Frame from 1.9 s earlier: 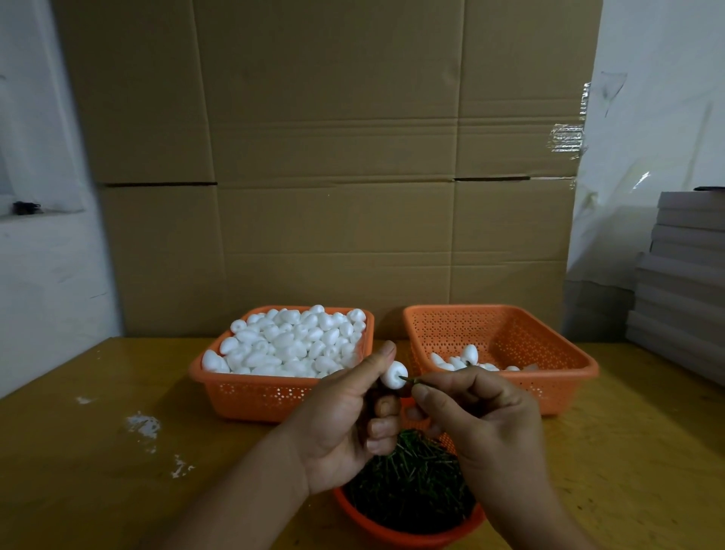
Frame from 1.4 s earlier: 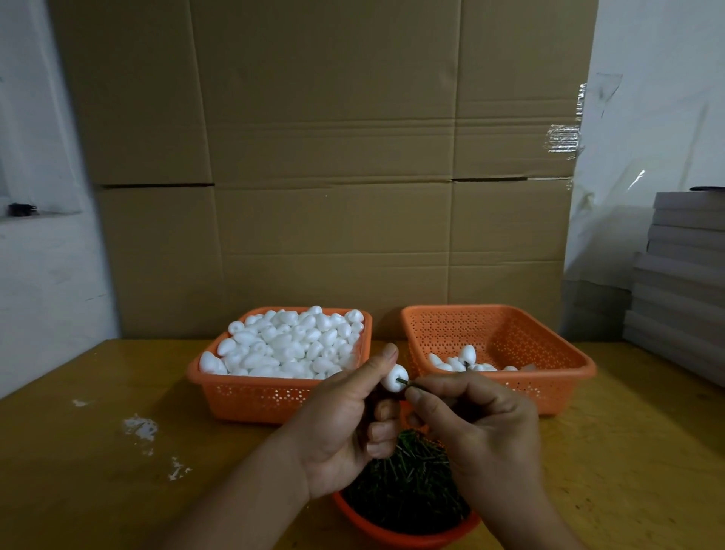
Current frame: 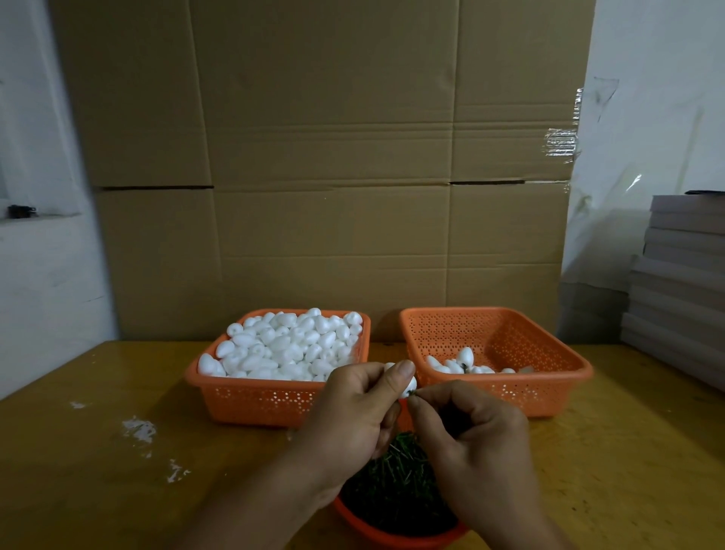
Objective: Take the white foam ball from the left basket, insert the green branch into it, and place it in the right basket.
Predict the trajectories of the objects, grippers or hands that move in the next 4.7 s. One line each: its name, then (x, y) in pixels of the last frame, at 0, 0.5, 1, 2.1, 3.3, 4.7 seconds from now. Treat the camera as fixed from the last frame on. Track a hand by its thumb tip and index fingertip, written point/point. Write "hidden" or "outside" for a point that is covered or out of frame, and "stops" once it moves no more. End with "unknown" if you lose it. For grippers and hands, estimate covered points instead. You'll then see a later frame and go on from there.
white foam ball: (406, 383) (410, 359) (416, 355) (457, 343) (456, 367) (456, 367)
short green stem: (410, 394) hidden hidden (465, 352) hidden hidden
left hand: (414, 364)/(399, 412) (422, 370)/(429, 391) (433, 367)/(443, 370) (453, 441)/(395, 468) (329, 346)/(324, 345) (324, 332)/(327, 335)
right hand: (409, 402)/(406, 415) (410, 392)/(397, 398) (425, 391)/(408, 382) (466, 346)/(474, 370) (423, 405)/(413, 417) (421, 413)/(413, 426)

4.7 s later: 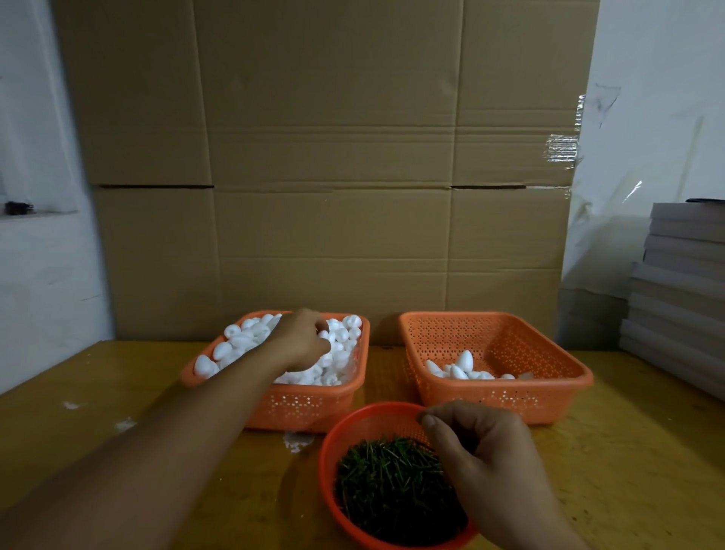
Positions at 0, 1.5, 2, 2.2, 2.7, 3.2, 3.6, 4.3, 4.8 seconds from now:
white foam ball: hidden (372, 358) (382, 368) (385, 370) (385, 355) (392, 362) (389, 360) (390, 376) (395, 389)
short green stem: hidden hidden hidden hidden hidden hidden (381, 441) (412, 384) (410, 399)
left hand: (323, 334)/(326, 338) (377, 362)/(398, 364) (385, 372)/(409, 361) (384, 367)/(409, 346) (395, 373)/(412, 348) (401, 379)/(414, 360) (400, 378)/(411, 355) (407, 399)/(421, 367) (411, 412)/(428, 370)
right hand: (422, 419)/(413, 433) (386, 473)/(407, 474) (380, 492)/(392, 477) (388, 487)/(388, 479) (369, 497)/(387, 484) (374, 496)/(380, 489) (382, 443)/(389, 455) (421, 396)/(413, 396) (415, 411)/(406, 405)

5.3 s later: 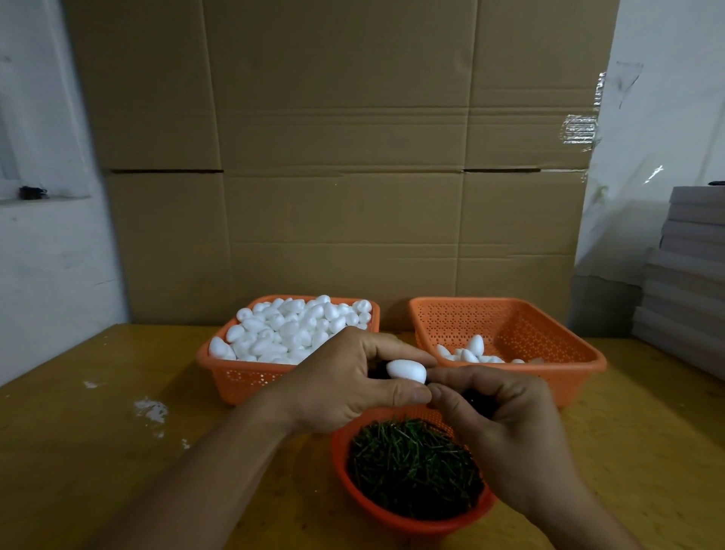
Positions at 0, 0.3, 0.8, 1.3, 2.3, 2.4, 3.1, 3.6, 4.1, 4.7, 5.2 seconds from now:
white foam ball: (407, 371) (428, 352) (425, 358) (428, 349) (472, 342) (472, 343) hidden hidden hidden hidden hidden
white foam ball: hidden hidden hidden hidden hidden hidden hidden hidden hidden (348, 318) (362, 340)
left hand: (429, 387)/(447, 355) (426, 365)/(432, 343) (423, 364)/(431, 361) (431, 356)/(436, 354) (458, 440)/(418, 453) (456, 444)/(428, 450) (302, 330)/(305, 336) (291, 363)/(283, 334) (290, 360)/(308, 299) (350, 317)/(355, 297) (355, 322)/(379, 333)
right hand: (425, 395)/(415, 385) (443, 382)/(429, 379) (431, 388)/(421, 393) (432, 377)/(420, 386) (478, 348)/(495, 357) (484, 347)/(495, 360) (449, 378)/(438, 383) (444, 384)/(435, 386) (442, 385)/(434, 391) (440, 388)/(432, 388) (435, 395)/(426, 396)

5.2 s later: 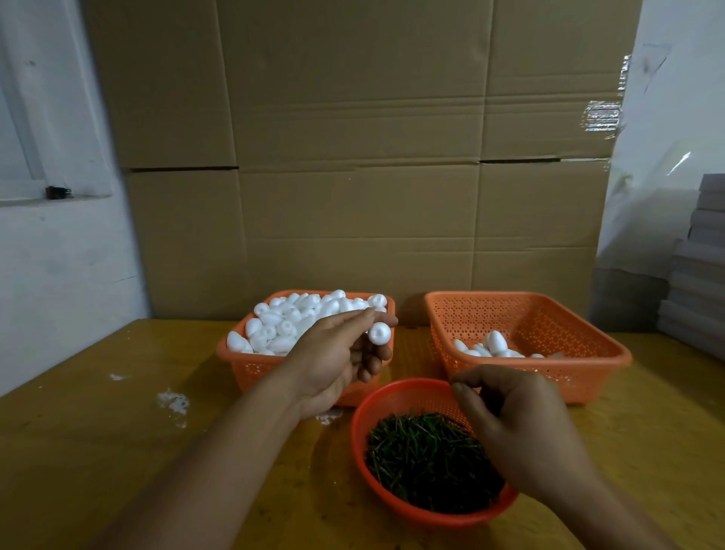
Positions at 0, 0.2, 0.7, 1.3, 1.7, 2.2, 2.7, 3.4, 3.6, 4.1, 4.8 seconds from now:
white foam ball: (379, 333) (384, 336) (384, 334) (398, 332) (402, 340) (394, 333) (397, 337) (407, 334) (409, 343) (419, 355) (422, 354)
short green stem: hidden hidden hidden hidden hidden hidden (428, 389) (427, 379) (427, 376) (427, 368) (429, 369)
left hand: (372, 316)/(397, 327) (382, 331)/(404, 324) (385, 335)/(404, 329) (409, 346)/(421, 324) (411, 351)/(420, 337) (395, 316)/(411, 334) (404, 332)/(400, 347) (411, 333)/(424, 333) (408, 323)/(422, 352) (426, 329)/(423, 364) (435, 344)/(424, 367)
right hand: (454, 389)/(445, 390) (450, 391)/(443, 395) (433, 407)/(426, 409) (398, 474)/(424, 466) (413, 450)/(410, 445) (408, 430)/(426, 445) (438, 382)/(429, 379) (441, 379)/(427, 350) (435, 379)/(433, 339) (427, 384)/(428, 382) (435, 383)/(430, 383)

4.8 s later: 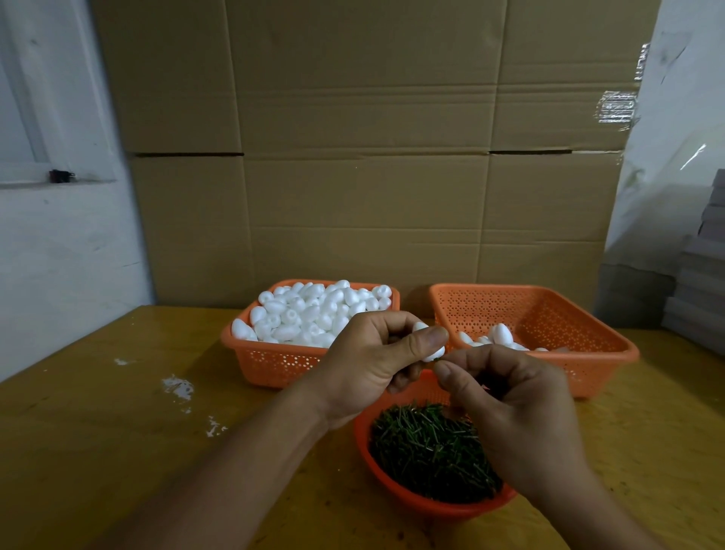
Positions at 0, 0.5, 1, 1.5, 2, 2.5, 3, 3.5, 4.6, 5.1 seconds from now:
white foam ball: (431, 344) (432, 331) (442, 326) (453, 320) (491, 305) hidden hidden hidden hidden hidden
short green stem: (437, 359) hidden hidden hidden (498, 317) hidden hidden hidden hidden hidden
left hand: (443, 334)/(432, 357) (453, 331)/(444, 349) (452, 339)/(456, 354) (449, 334)/(451, 325) (430, 367)/(432, 376) (438, 367)/(437, 385) (380, 313)/(365, 349) (326, 330)/(325, 323) (343, 348)/(338, 318) (357, 316)/(361, 304)
right hand: (443, 373)/(438, 373) (443, 366)/(440, 360) (443, 366)/(437, 362) (452, 353)/(446, 353) (501, 318)/(494, 316) (496, 328)/(502, 343) (475, 345)/(477, 320) (470, 364)/(470, 332) (464, 370)/(461, 341) (465, 371)/(461, 339)

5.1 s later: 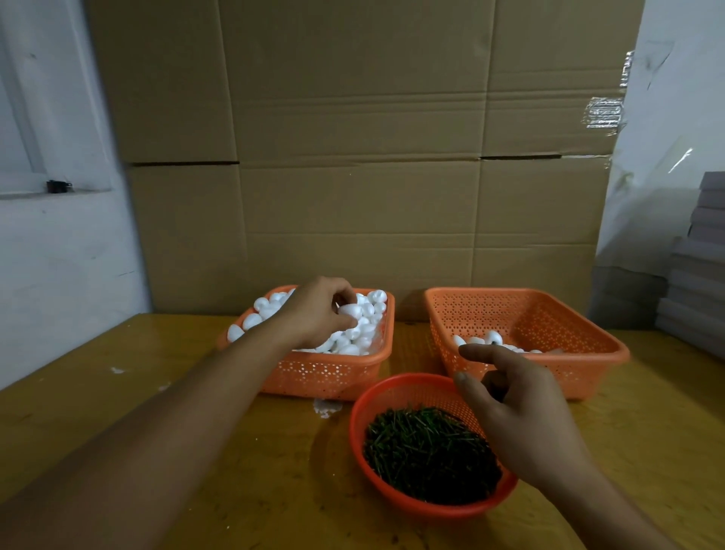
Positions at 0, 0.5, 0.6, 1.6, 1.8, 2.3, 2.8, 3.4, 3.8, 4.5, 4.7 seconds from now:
white foam ball: (350, 312) (392, 317) (394, 317) (382, 306) (383, 306) (391, 315) (401, 326) (421, 343) (422, 340) (422, 331) (422, 330)
short green stem: hidden hidden hidden hidden hidden (421, 388) (439, 352) (442, 366) (437, 350) (432, 340) (433, 340)
left hand: (352, 321)/(355, 309) (403, 316)/(399, 302) (403, 313)/(405, 301) (391, 284)/(397, 324) (391, 286)/(401, 325) (400, 293)/(404, 333) (414, 303)/(411, 341) (435, 321)/(431, 355) (435, 319)/(432, 352) (431, 304)/(437, 340) (429, 302)/(433, 338)
right hand: (457, 373)/(452, 343) (452, 378)/(449, 349) (451, 378)/(448, 352) (409, 444)/(418, 431) (421, 435)/(423, 431) (421, 398)/(426, 413) (433, 369)/(426, 379) (444, 372)/(436, 369) (446, 354)/(436, 336) (452, 352)/(442, 334) (448, 354)/(440, 340)

